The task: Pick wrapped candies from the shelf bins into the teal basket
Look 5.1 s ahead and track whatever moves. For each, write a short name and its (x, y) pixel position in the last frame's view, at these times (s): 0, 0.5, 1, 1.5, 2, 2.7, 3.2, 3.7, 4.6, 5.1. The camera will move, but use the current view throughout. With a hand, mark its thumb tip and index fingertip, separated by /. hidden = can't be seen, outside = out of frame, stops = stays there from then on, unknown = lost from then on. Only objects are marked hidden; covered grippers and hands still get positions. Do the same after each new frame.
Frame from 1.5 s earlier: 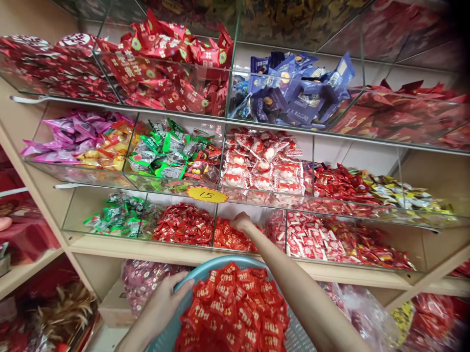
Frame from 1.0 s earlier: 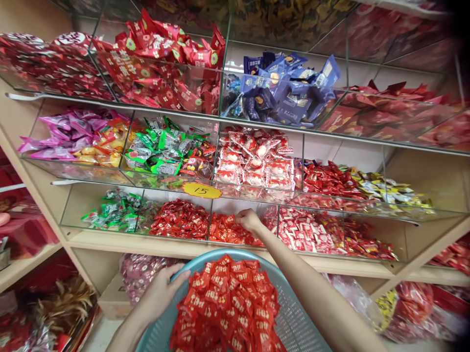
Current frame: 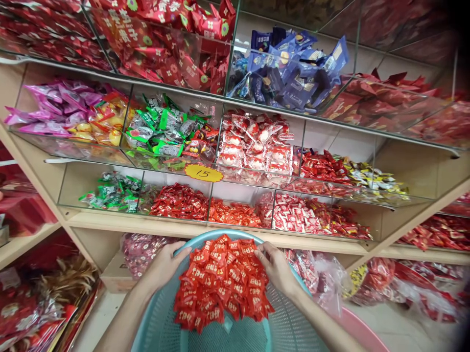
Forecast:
red wrapped candy: hidden hidden hidden hidden hidden hidden (260, 215) (271, 247) (266, 254) (265, 255)
right hand: (258, 248)/(258, 258) (255, 252)/(256, 261) (254, 255)/(258, 265) (253, 223)/(253, 224) (249, 207)/(246, 208) (248, 207)/(247, 209) (260, 221)/(259, 223) (281, 252)/(278, 257) (271, 255)/(273, 264) (271, 253)/(269, 260)

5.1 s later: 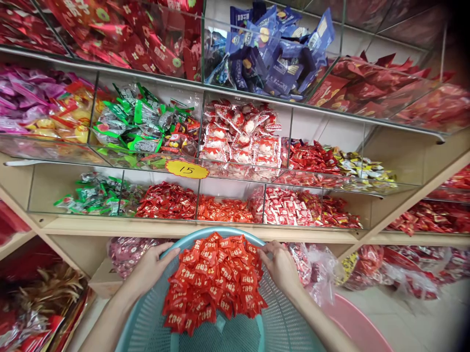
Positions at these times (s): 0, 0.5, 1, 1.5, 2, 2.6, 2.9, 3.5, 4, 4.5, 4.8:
teal plastic basket: (220, 298) (222, 293) (222, 289) (223, 292) (223, 294) (220, 298) (220, 297) (219, 298) (220, 295) (221, 291) (220, 286)
red wrapped candy: hidden hidden hidden (234, 202) (235, 210) (231, 242) (230, 240) (227, 243) (227, 243) hidden hidden
right hand: (262, 250)/(261, 257) (253, 220)/(254, 226) (238, 202)/(238, 203) (238, 203)/(237, 205) (236, 205)/(235, 208) (235, 237)/(238, 243) (233, 234)/(236, 241) (232, 239)/(233, 246) (231, 243)/(229, 248) (232, 217)/(230, 219) (211, 202)/(210, 205)

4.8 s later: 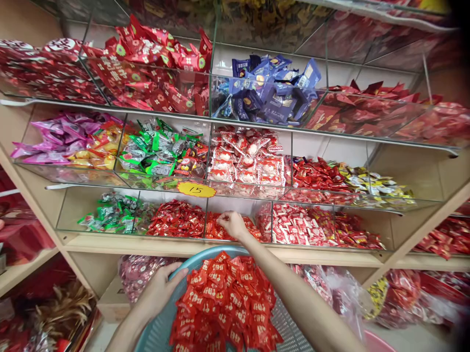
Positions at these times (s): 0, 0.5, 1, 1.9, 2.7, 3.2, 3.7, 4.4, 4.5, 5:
teal plastic basket: (230, 311) (232, 309) (235, 310) (232, 325) (233, 326) (231, 328) (233, 331) (232, 326) stops
red wrapped candy: hidden hidden (211, 227) (232, 247) (254, 258) (268, 266) (282, 306) (279, 318) stops
right hand: (219, 219)/(219, 222) (210, 218)/(211, 221) (213, 222)/(213, 224) (243, 238)/(240, 243) (262, 254)/(260, 258) (278, 261)/(278, 269) (288, 293)/(285, 299) (281, 297)/(278, 302) (278, 286)/(276, 291) (231, 226)/(232, 230)

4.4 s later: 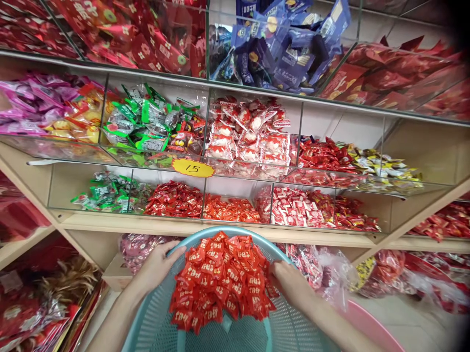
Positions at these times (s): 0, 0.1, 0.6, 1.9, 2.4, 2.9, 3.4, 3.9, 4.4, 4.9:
red wrapped candy: hidden hidden hidden hidden hidden (216, 207) (220, 203) (270, 264) (279, 276) (273, 271)
right hand: (276, 273)/(272, 277) (273, 263)/(271, 268) (229, 208)/(229, 212) unknown

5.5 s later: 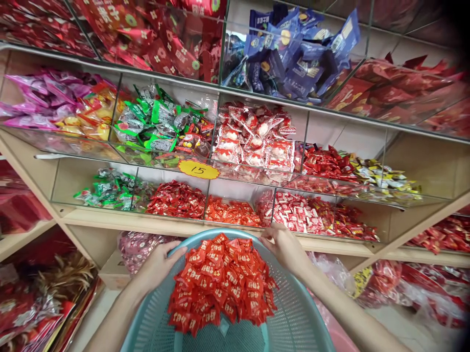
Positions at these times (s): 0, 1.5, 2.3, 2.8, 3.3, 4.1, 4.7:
red wrapped candy: hidden (224, 210) (241, 215) (277, 273) (274, 267) (268, 272) hidden
right hand: (263, 235)/(263, 241) (223, 212)/(226, 215) (241, 209)/(241, 214) (285, 264)/(287, 273) (281, 259)/(282, 269) (271, 247)/(269, 248) (245, 216)/(247, 213)

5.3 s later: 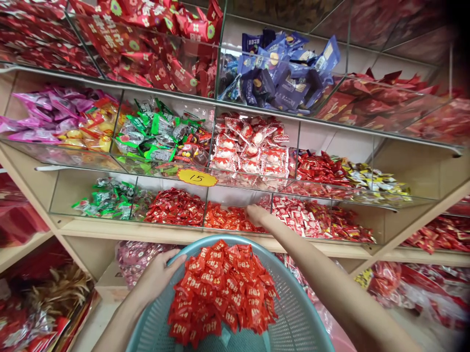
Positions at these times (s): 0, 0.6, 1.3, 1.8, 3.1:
teal plastic basket: (228, 304) (228, 322) (227, 328) stops
red wrapped candy: (248, 215) (259, 270) (249, 278) (252, 274) (258, 288)
right hand: (246, 220)/(248, 217) (268, 275)/(265, 284) (255, 286)/(252, 286) (257, 288)/(256, 282) (262, 289)/(264, 293)

